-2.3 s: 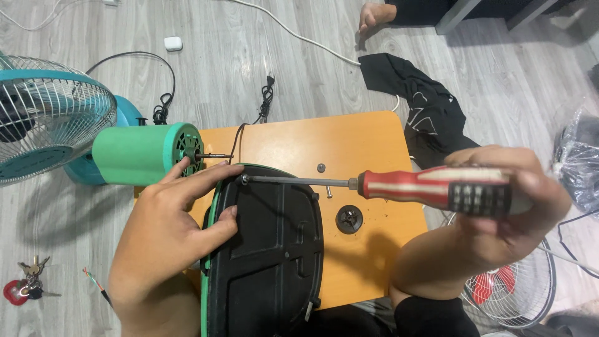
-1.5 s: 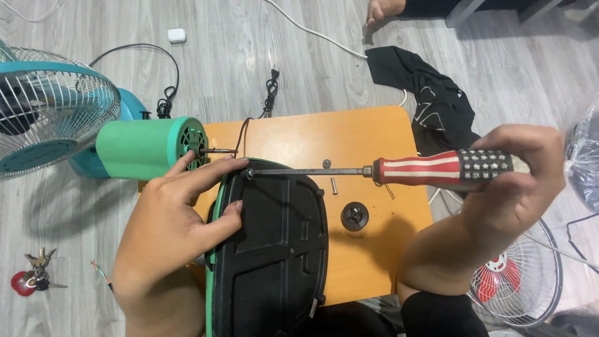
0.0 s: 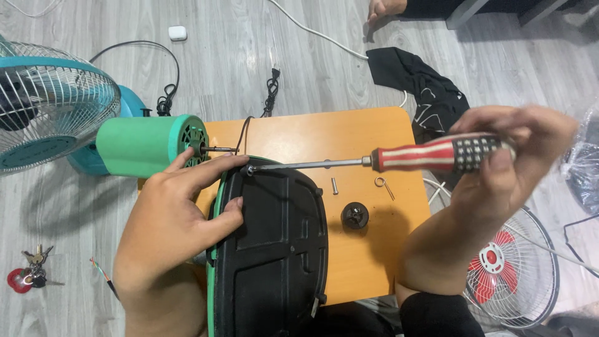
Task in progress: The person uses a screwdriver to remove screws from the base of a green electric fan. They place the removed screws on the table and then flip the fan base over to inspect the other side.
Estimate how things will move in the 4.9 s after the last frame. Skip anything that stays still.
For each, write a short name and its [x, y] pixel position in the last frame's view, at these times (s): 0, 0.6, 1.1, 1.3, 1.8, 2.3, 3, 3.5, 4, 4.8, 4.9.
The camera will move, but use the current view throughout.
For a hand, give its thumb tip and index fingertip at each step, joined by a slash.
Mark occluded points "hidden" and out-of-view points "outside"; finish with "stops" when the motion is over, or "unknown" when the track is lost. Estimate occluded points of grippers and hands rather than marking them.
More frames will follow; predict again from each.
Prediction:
screwdriver with American flag handle: [398, 159] [402, 168] [401, 161] [402, 172] [400, 163] [399, 151] [403, 177] [399, 150] [402, 161] [399, 169] [401, 169]
screw with black rubber foot: [250, 170] [251, 169] [251, 169] [251, 168] [252, 168] [252, 168] [254, 168] [251, 169] [253, 167] [256, 159] [257, 159]
left hand: [235, 208]/[242, 158] [237, 206]/[244, 159] [236, 209]/[242, 145] [235, 210]/[240, 144] [236, 208]/[244, 151] [238, 207]/[244, 150] [245, 197]/[246, 158] [242, 194]/[245, 160] [241, 194]/[247, 159] [239, 178]/[252, 154] [241, 178]/[253, 151]
right hand: [498, 144]/[512, 115] [522, 178]/[537, 170] [476, 182]/[526, 155] [468, 208]/[524, 194] [472, 166]/[501, 136] [497, 161]/[489, 106] [494, 201]/[550, 184] [507, 167]/[484, 110] [467, 205]/[545, 154] [450, 196]/[522, 178] [442, 192]/[529, 177]

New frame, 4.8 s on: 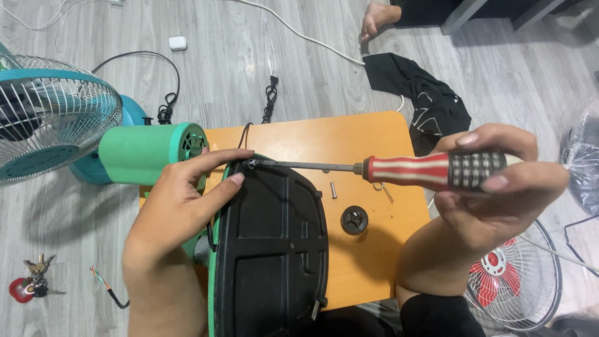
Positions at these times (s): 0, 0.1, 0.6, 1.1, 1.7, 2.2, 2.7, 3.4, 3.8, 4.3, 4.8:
screwdriver with American flag handle: [390, 170] [392, 170] [392, 155] [395, 165] [404, 169] [413, 180] [418, 175] [432, 152] [436, 137] [413, 152] [400, 155]
screw with black rubber foot: [252, 164] [251, 164] [249, 161] [246, 171] [251, 175] [253, 180] [257, 184] [260, 212] hidden hidden hidden
left hand: [236, 183]/[248, 159] [238, 184]/[249, 157] [238, 179]/[256, 155] [243, 175]/[254, 160] [243, 186]/[256, 170] [246, 191]/[253, 171] [253, 203]/[250, 181] [258, 229]/[257, 204] [259, 234]/[257, 213] [262, 246]/[244, 224] [266, 241]/[242, 225]
right hand: [440, 196]/[507, 176] [433, 192]/[513, 175] [436, 179]/[497, 163] [442, 192]/[501, 178] [453, 192]/[517, 186] [476, 197]/[530, 190] [487, 190]/[539, 183] [466, 132]/[533, 109] [457, 81]/[469, 58] [399, 115]/[406, 102] [383, 134]/[390, 120]

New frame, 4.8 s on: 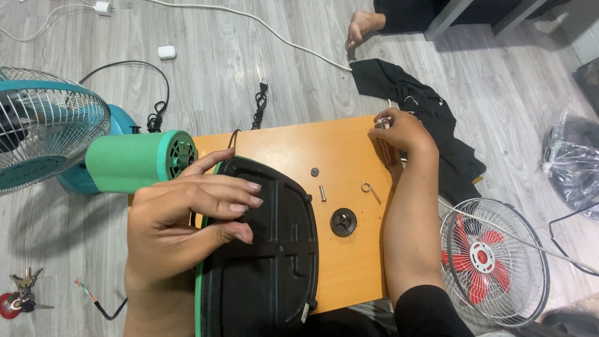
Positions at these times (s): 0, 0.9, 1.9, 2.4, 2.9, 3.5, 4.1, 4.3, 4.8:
screwdriver with American flag handle: [389, 155] [385, 133] [385, 133] [385, 133] [386, 160] [399, 167] [390, 182] [395, 176] [406, 158]
green and black fan base: [259, 248] [260, 247] [258, 250] [259, 251] [254, 251] [256, 258] [245, 258] [244, 259] [237, 247]
screw with black rubber foot: hidden [278, 244] [326, 181] [335, 169] stops
screw with black rubber foot: [308, 198] [308, 198] [308, 198] [308, 198] [308, 198] [312, 199] [301, 187] [299, 189] [270, 158]
left hand: [255, 241]/[230, 226] [273, 268]/[265, 250] [234, 201]/[238, 169] [234, 201]/[237, 168] [219, 177]/[236, 156] [220, 219]/[234, 180] [203, 264]/[182, 208] [205, 261]/[193, 213] [182, 279]/[161, 258]
right hand: [372, 135]/[379, 121] [278, 245]/[275, 237] [339, 172]/[351, 167] [337, 165]/[343, 173] [370, 142]/[383, 117] [387, 142]/[392, 117] [394, 175]/[419, 146] [411, 183]/[460, 157] [446, 166]/[500, 156]

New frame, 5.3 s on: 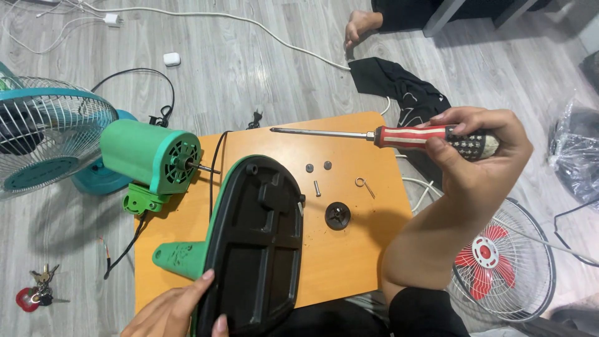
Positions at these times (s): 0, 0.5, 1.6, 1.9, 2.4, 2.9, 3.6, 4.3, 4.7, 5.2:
screwdriver with American flag handle: [391, 138] [391, 137] [348, 143] [342, 143] [340, 147] [340, 145] [344, 149] [339, 144] [344, 148] [344, 143]
screw with black rubber foot: [252, 168] [247, 157] [230, 181] [233, 179] [232, 178] [234, 179] [238, 176] stops
left hand: [217, 308]/[204, 275] [253, 210]/[254, 148] [217, 225]/[226, 167] [220, 223]/[229, 167] [219, 220]/[230, 165] [220, 220]/[232, 166] [223, 218]/[234, 164] stops
right hand: [430, 140]/[464, 132] [448, 131]/[475, 123] [388, 123]/[408, 110] [379, 122]/[399, 110] [369, 152]/[396, 111] [391, 148]/[397, 139] [402, 145]/[403, 136] [394, 136]/[393, 117] [446, 147]/[450, 133] [399, 104]/[396, 116]

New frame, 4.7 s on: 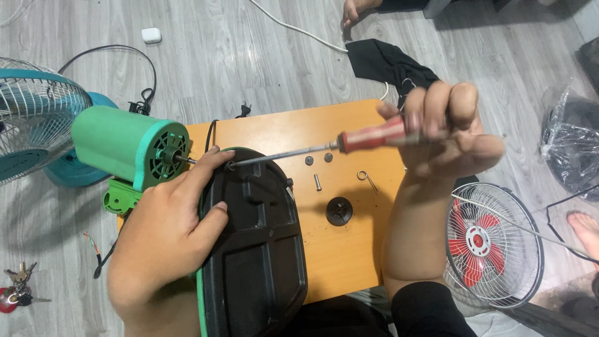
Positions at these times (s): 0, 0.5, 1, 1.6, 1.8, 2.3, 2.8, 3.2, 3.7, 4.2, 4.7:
screwdriver with American flag handle: [350, 141] [348, 135] [351, 143] [350, 132] [352, 138] [341, 129] [356, 142] [355, 129] [356, 142] [355, 132] [358, 131]
right hand: [462, 143]/[467, 127] [410, 92]/[404, 106] [406, 151]/[432, 129] [415, 124]/[417, 106] [411, 141]/[434, 140] [393, 135]/[395, 108] [460, 127]/[441, 68] [421, 123]/[406, 101] [411, 163]/[422, 123] [418, 130]/[419, 107] [454, 124]/[428, 79]

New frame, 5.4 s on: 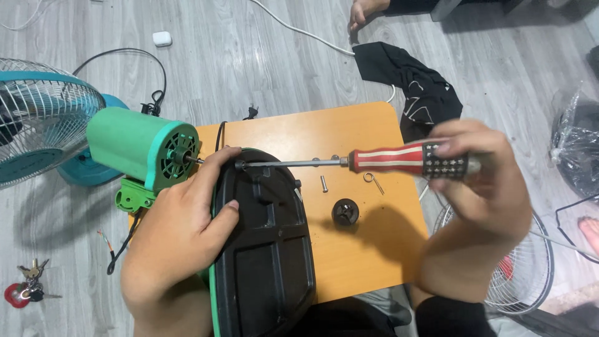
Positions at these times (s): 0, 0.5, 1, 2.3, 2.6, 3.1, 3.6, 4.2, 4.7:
screwdriver with American flag handle: [365, 161] [365, 154] [365, 145] [371, 156] [366, 152] [368, 146] [372, 165] [367, 159] [368, 158]
right hand: [428, 184]/[449, 147] [443, 166]/[448, 134] [430, 151]/[444, 105] [537, 115]/[482, 160] [435, 116]/[416, 103] [432, 147]/[460, 140] [571, 159]/[513, 182] [417, 131]/[419, 137] [406, 179]/[430, 150]

